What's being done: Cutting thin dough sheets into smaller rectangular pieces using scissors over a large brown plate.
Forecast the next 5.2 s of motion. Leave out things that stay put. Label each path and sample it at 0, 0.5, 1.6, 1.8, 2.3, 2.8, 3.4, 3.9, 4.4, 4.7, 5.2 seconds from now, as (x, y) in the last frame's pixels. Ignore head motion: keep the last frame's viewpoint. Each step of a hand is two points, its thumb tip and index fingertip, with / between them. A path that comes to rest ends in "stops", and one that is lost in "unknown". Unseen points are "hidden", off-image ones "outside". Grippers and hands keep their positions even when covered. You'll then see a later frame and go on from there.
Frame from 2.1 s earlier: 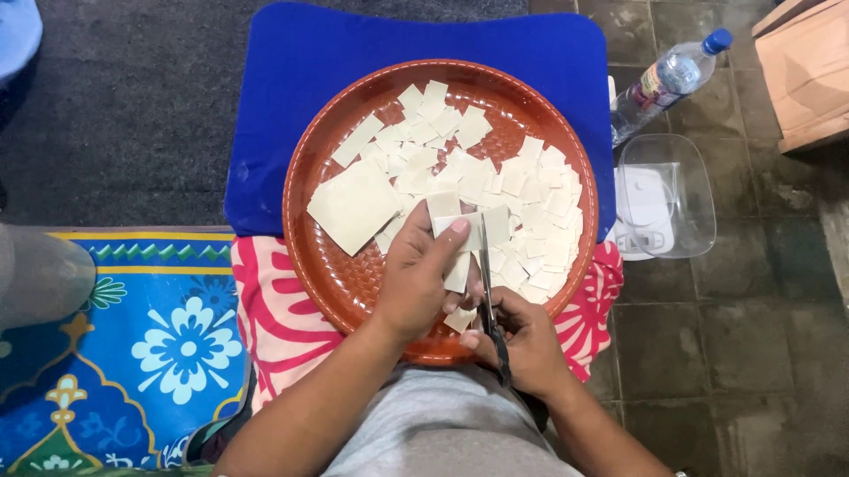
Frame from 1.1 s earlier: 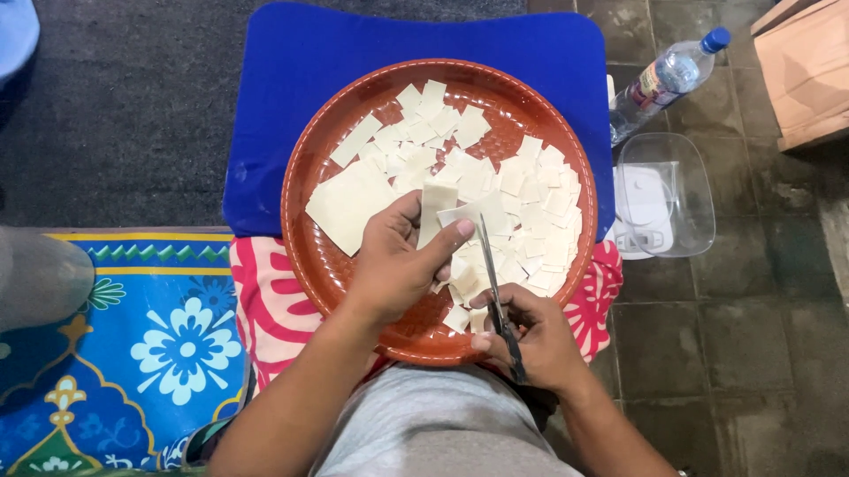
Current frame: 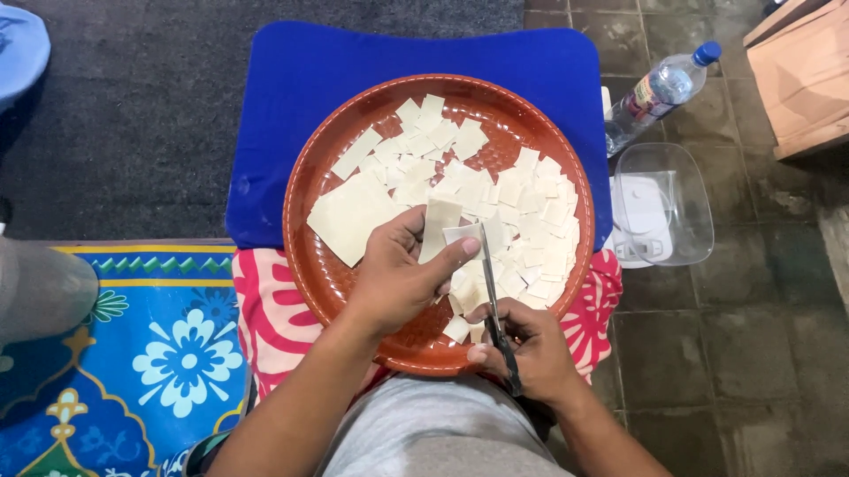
black-handled scissors: (495, 313) (514, 287) (544, 274) (580, 244) (577, 250) (569, 254) (558, 257) (546, 256) (541, 243) (539, 237) (534, 240)
bunch of pale dough strips: (443, 231) (446, 237) (448, 235) (471, 253) (477, 262) (479, 262) (483, 262) (479, 265) stops
left hand: (472, 247)/(467, 230) (474, 261)/(469, 229) (435, 240)/(460, 214) (455, 263)/(477, 234) (469, 272)/(485, 237) (470, 274)/(485, 240) (465, 275)/(495, 241) (468, 283)/(494, 242) (469, 285)/(496, 252) (468, 283)/(487, 240) (468, 282)/(481, 245)
right hand: (471, 356)/(471, 324) (482, 320)/(489, 291) (510, 311)/(524, 270) (519, 277)/(546, 243) (510, 274)/(546, 246) (506, 272)/(542, 250) (499, 269)/(531, 247) (492, 266)/(523, 246) (486, 269)/(518, 239) stops

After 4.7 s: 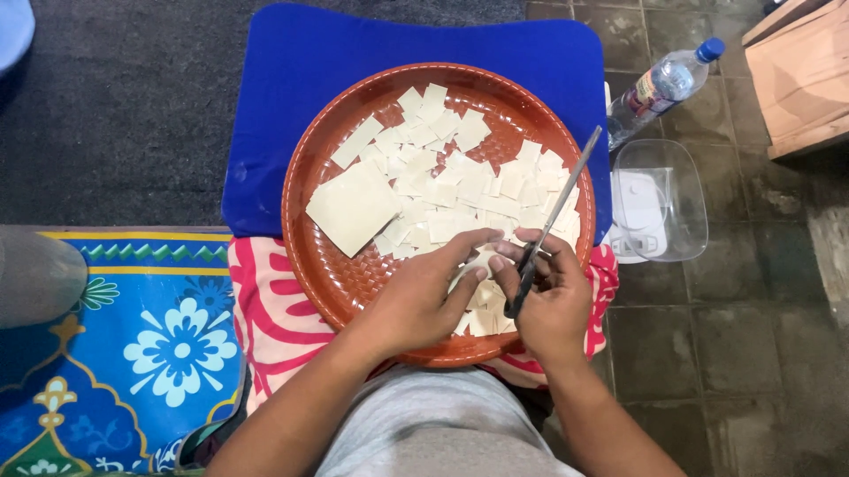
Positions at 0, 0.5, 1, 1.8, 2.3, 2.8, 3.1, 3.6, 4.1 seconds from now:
black-handled scissors: (545, 232) (539, 235) (536, 249) (552, 255) (533, 268) (546, 235) (589, 215) (570, 229) (498, 289)
bunch of pale dough strips: (480, 262) (478, 260) (482, 265) (481, 267) (481, 261) (468, 270) (477, 258) (474, 203) (476, 189)
left hand: (474, 277)/(493, 234) (474, 276)/(487, 239) (468, 278)/(497, 245) (471, 275)/(497, 245) (470, 272)/(496, 237) (477, 268)/(484, 255) (470, 264)/(471, 260) (449, 209)/(451, 198) (453, 196)/(452, 183)
right hand: (490, 260)/(519, 232) (487, 264)/(517, 234) (494, 263)/(522, 240) (498, 269)/(531, 247) (487, 274)/(516, 253) (484, 279)/(508, 243) (516, 261)/(544, 222) (504, 292)/(525, 248) (467, 340)/(475, 286)

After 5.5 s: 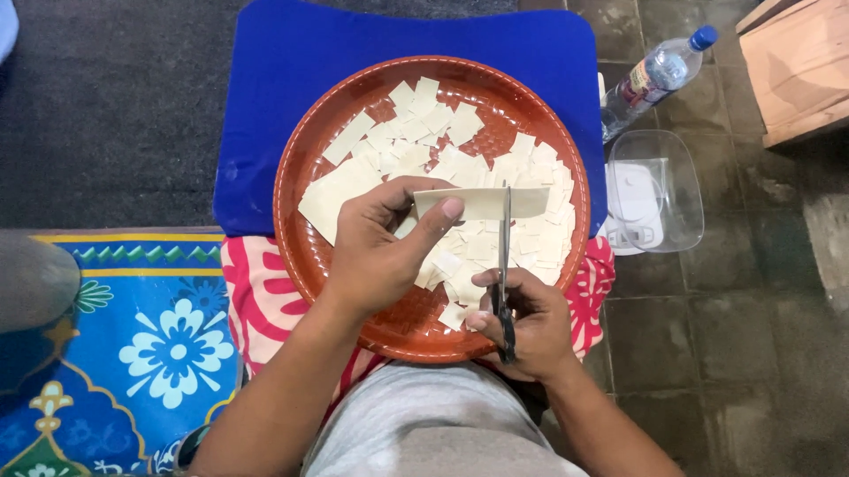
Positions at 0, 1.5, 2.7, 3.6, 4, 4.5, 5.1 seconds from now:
black-handled scissors: (504, 278) (488, 294) (497, 282) (516, 307) (515, 312) (511, 310) (508, 308)
bunch of pale dough strips: (480, 204) (477, 213) (459, 221) (440, 236) (454, 243) (459, 249) (459, 250)
left hand: (459, 207)/(459, 196) (467, 219)/(473, 208) (437, 214)/(468, 192) (409, 255)/(459, 175) (409, 269)/(486, 196) (416, 277)/(498, 214) (415, 277)/(498, 217)
right hand: (468, 321)/(479, 283) (459, 337)/(463, 294) (468, 312)/(473, 291) (507, 366)/(499, 325) (511, 369)/(503, 325) (503, 364)/(498, 323) (501, 360)/(497, 327)

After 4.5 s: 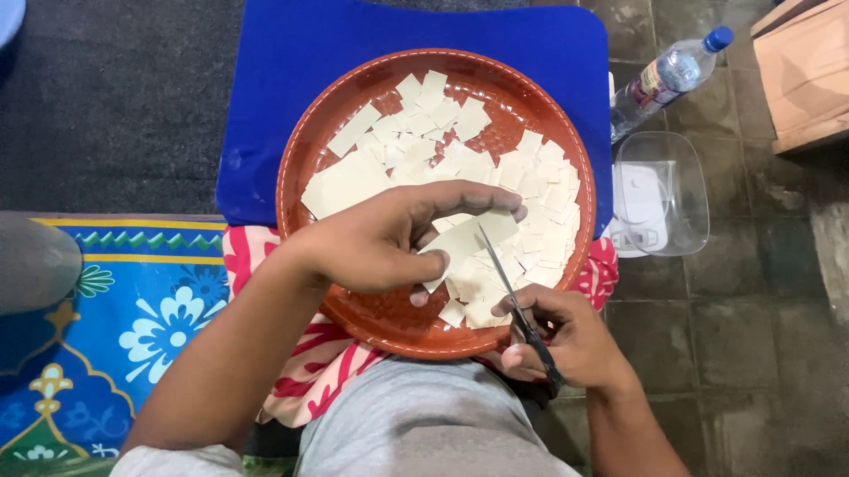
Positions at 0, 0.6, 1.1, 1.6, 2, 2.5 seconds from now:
black-handled scissors: (515, 307) (512, 305) (512, 324) (505, 328) (501, 331) (498, 330)
bunch of pale dough strips: (467, 241) (467, 242) (465, 241) (457, 256) (462, 262) (459, 265)
left hand: (423, 268)/(508, 207) (421, 268)/(508, 211) (442, 265)/(504, 189) (438, 276)/(505, 210) (436, 286)/(508, 228) (434, 290)/(509, 235)
right hand: (505, 360)/(501, 320) (503, 357)/(500, 324) (513, 383)/(491, 339) (507, 393)/(488, 344) (505, 392)/(485, 348) (500, 388)/(485, 350)

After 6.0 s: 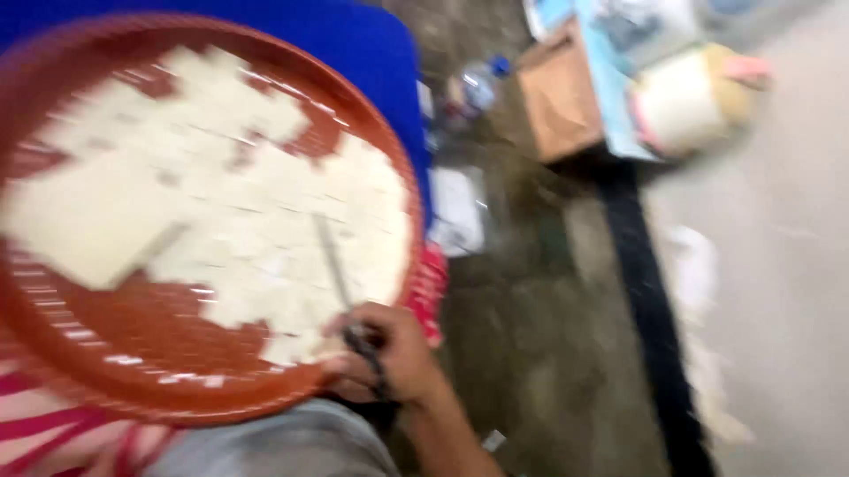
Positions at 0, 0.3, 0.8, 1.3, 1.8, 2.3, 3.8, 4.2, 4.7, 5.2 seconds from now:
black-handled scissors: (350, 311) (489, 284) (559, 250) (554, 239) (544, 191) (536, 181) (514, 178) stops
single pale dough strip: (82, 117) (82, 117) (82, 117) (82, 117) (415, 76) (412, 76) (504, 215) (508, 219) (511, 208) (483, 202)
square pale dough sheet: (96, 216) (96, 216) (96, 216) (96, 216) (96, 216) (96, 216) (96, 216) (379, 148) (458, 225) (472, 226)
left hand: (190, 414)/(170, 415) (353, 190)/(347, 170) (398, 198)/(392, 164) (402, 165)/(400, 160) (397, 113)/(389, 113) (397, 111)/(388, 103) (390, 198)/(387, 188) (382, 193)/(386, 185) (426, 216)/(436, 209) (463, 268)/(459, 247)
right hand: (332, 369)/(332, 336) (467, 323)/(463, 298) (530, 284)/(533, 263) (531, 260)/(545, 238) (547, 228)/(565, 202) (536, 205)/(548, 195) (510, 243)/(513, 245) (513, 243)/(513, 247) (516, 241)/(516, 234) (520, 255)/(530, 242)

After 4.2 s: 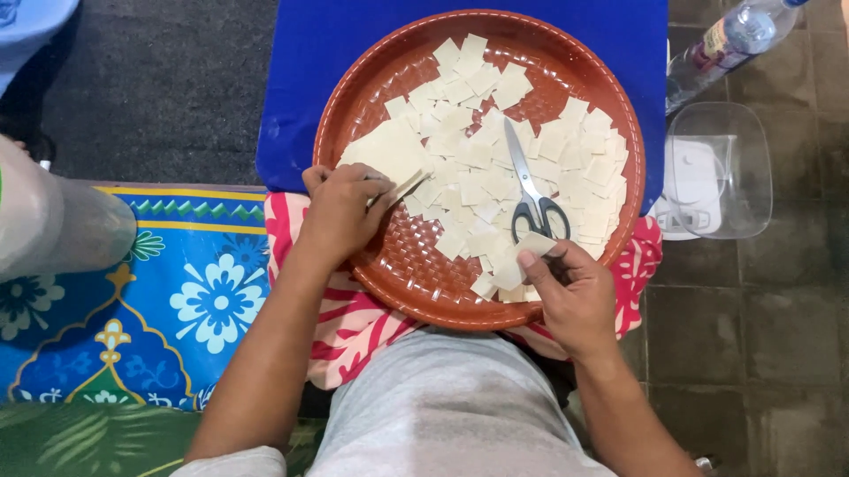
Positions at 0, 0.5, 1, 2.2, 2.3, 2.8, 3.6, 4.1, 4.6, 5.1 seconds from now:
single pale dough strip: (521, 260) (525, 259) (513, 258) (508, 247) (505, 247) (501, 253) (501, 242) (506, 241) (507, 244) (507, 249)
square pale dough sheet: (387, 159) (469, 246) (480, 263) (493, 256) (492, 255) (492, 253) (495, 242) (504, 242) (505, 245) (507, 250)
left hand: (389, 199)/(394, 191) (434, 228)/(445, 221) (471, 290)/(468, 267) (462, 247)/(486, 239) (461, 249)/(486, 244) (468, 252)/(496, 228) (467, 256)/(482, 218) (477, 264)/(486, 227) (482, 268)/(492, 230) (480, 271)/(491, 236)
right hand: (524, 255)/(524, 258) (528, 255)/(527, 248) (531, 269)/(542, 256) (497, 250)/(531, 205) (491, 247)/(537, 196) (495, 291)/(493, 229) (531, 274)/(510, 233) (503, 268)/(511, 225) (502, 267)/(509, 222) (504, 268)/(506, 230)

